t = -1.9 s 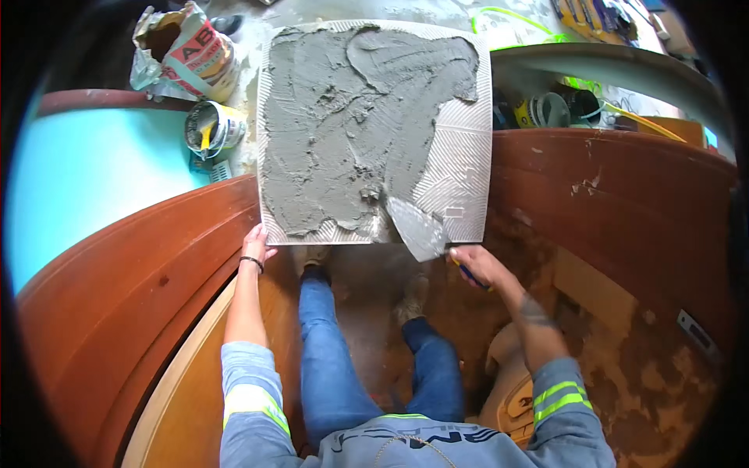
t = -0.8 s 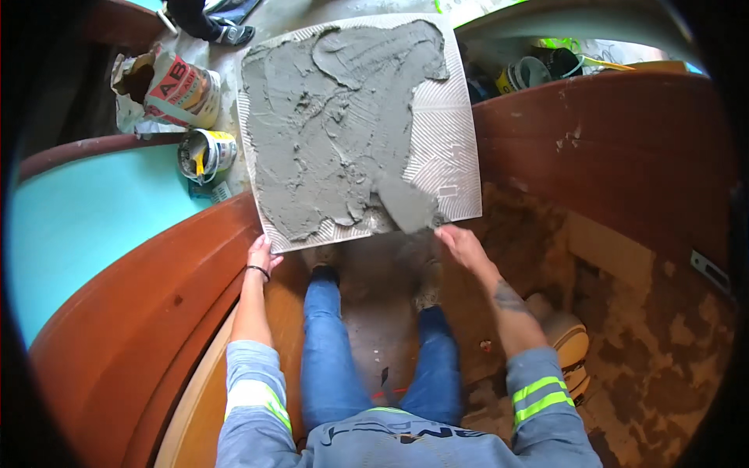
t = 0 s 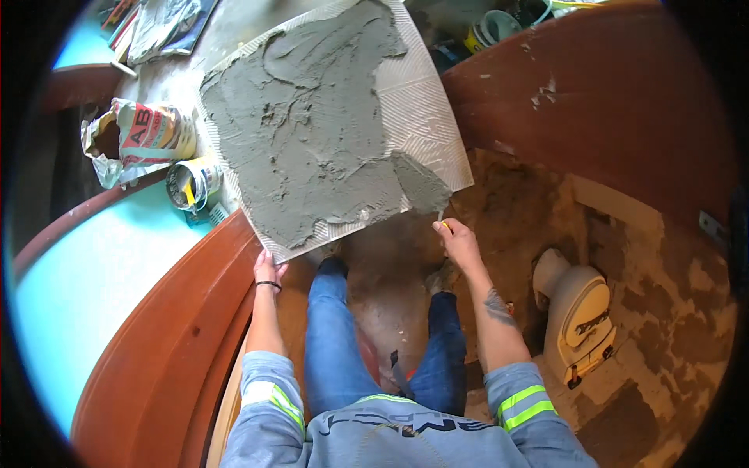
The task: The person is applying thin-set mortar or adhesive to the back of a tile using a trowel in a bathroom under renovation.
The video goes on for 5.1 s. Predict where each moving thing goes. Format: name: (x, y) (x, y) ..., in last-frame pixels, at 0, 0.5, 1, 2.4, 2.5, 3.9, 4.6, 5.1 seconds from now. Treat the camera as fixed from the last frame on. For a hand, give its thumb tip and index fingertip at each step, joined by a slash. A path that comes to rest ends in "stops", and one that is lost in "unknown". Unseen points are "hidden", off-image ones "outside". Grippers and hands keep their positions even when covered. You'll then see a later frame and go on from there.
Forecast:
pointed trowel with blue and yellow handle: (429, 193) (527, 247) (498, 231) (521, 210) (529, 216) (423, 203) (415, 250) (453, 193)
left hand: (268, 251)/(269, 245) (274, 263)/(273, 257) (428, 298)/(421, 284) (402, 284)/(398, 280) (406, 288)/(402, 282) (344, 238)/(345, 235) (320, 237)/(331, 233) (320, 231)/(331, 225)
right hand: (439, 225)/(447, 224) (519, 266)/(511, 269) (500, 232)/(490, 237) (518, 217)/(515, 222) (524, 228)/(522, 232) (415, 244)/(427, 236) (412, 274)/(420, 268) (468, 224)/(460, 236)

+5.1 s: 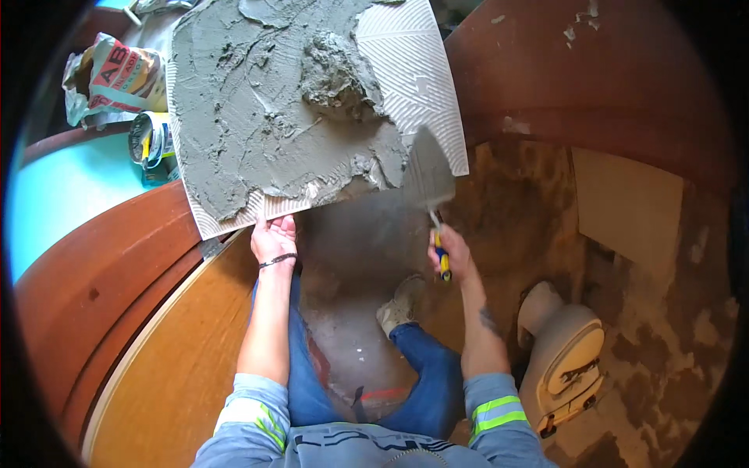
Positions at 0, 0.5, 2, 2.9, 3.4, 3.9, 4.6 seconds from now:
pointed trowel with blue and yellow handle: (432, 187) (370, 237) (445, 189) (387, 111) (402, 133) (428, 159) (346, 86)
left hand: (257, 211)/(273, 206) (270, 217)/(287, 214) (270, 221)/(283, 216) (274, 221)/(285, 222) stops
right hand: (446, 229)/(433, 244) (367, 292)/(383, 286) (453, 228)/(445, 239) (401, 160)/(421, 159) (420, 170)/(430, 185) (437, 191)/(424, 212) (372, 127)/(397, 127)

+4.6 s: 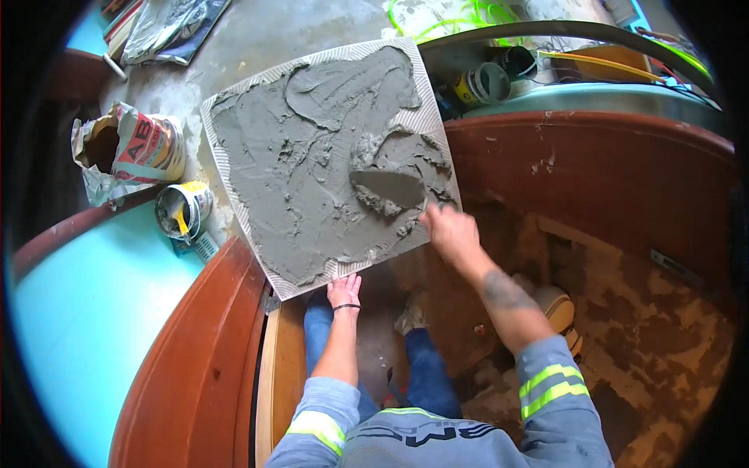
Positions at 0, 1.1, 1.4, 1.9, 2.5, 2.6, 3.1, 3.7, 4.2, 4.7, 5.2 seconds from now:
pointed trowel with blue and yellow handle: (401, 190) (412, 168) (386, 215) (410, 196) (425, 187) (407, 164) (420, 144) (412, 130) (406, 140) (403, 112) (423, 84)
right hand: (425, 220)/(437, 217) (431, 188)/(442, 190) (399, 231)/(379, 244) (433, 208)/(446, 205) (433, 200)/(413, 208) (421, 182)/(402, 193) (433, 167)/(442, 169) (421, 144)/(402, 153) (427, 165)/(439, 163) (424, 120)/(422, 137) (436, 93)/(437, 109)

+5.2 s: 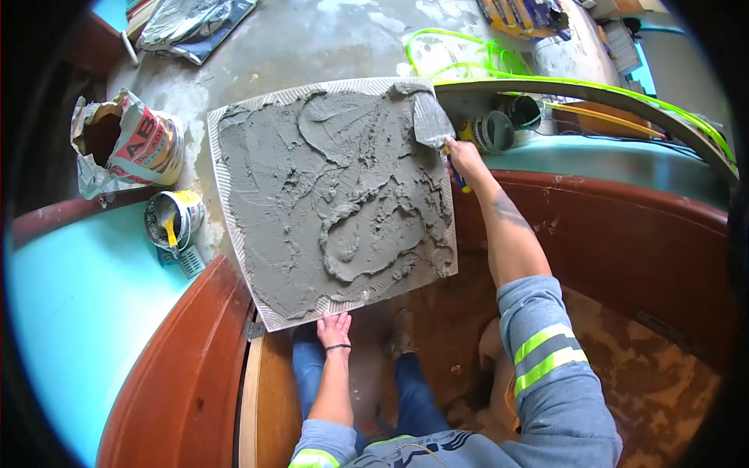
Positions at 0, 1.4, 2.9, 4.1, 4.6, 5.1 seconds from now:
pointed trowel with blue and yellow handle: (435, 131) (334, 147) (272, 215) (300, 297) (327, 314) (357, 305)
left hand: (321, 313)/(326, 310) (330, 313)/(335, 313) (334, 310)/(337, 308) (283, 329)/(281, 317) (273, 337)/(280, 315) (274, 335)/(282, 315)
right hand: (446, 142)/(444, 158) (359, 157)/(358, 175) (294, 209)/(310, 223) (323, 295)/(338, 299) (357, 314)/(364, 301) (383, 313)/(390, 316)

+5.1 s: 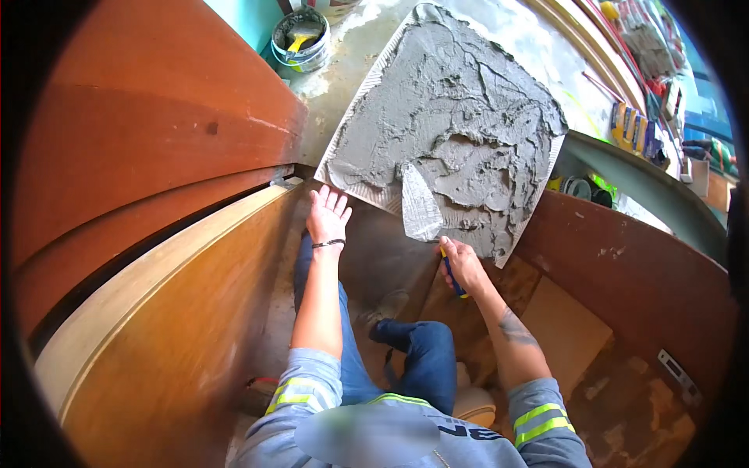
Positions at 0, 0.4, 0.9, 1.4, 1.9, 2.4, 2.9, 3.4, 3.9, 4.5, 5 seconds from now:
pointed trowel with blue and yellow handle: (424, 219) (386, 223) (403, 228) (390, 225) (427, 235) (444, 241) (460, 232) (439, 210) (432, 125) (415, 163) (445, 96)
left hand: (312, 192)/(328, 187) (306, 188)/(310, 186) (314, 184)/(315, 188) (311, 183)/(314, 185) (313, 182)/(311, 184) (307, 181)/(307, 183) (311, 186)/(314, 185) (317, 190)/(317, 186) (322, 191)/(324, 189) stops
right hand: (446, 239)/(441, 253) (402, 257)/(402, 259) (420, 258)/(416, 260) (397, 261)/(404, 260) (451, 262)/(441, 273) (469, 272)/(472, 271) (469, 256)/(446, 250) (453, 240)/(460, 243) (452, 143)/(453, 158) (442, 170)/(446, 178) (466, 109)/(464, 125)

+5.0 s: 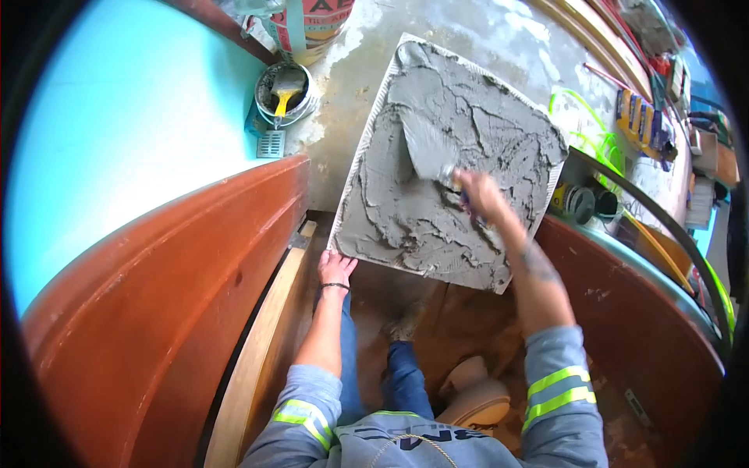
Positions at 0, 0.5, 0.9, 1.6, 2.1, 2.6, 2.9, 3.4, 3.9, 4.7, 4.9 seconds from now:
pointed trowel with blue and yellow handle: (435, 159) (438, 119) (449, 89) (481, 139) (446, 121) (431, 236) (513, 188) (515, 179) (521, 173) (521, 191) (549, 191)
left hand: (335, 250)/(336, 244) (333, 251)/(336, 247) (334, 253)/(336, 248) (330, 255)/(331, 249) (332, 252)/(334, 248) (329, 249)/(328, 243) (323, 249)/(324, 243) (316, 250)/(317, 244) stops
right hand: (456, 175)/(456, 186) (468, 140)/(477, 140) (471, 105)/(475, 111) (505, 155)/(494, 167) (462, 141)/(457, 151) (455, 262)/(450, 267) (523, 215)/(531, 216) (531, 196)/(514, 201) (529, 191)/(527, 200) (530, 209)/(515, 212) (546, 205)/(532, 201)

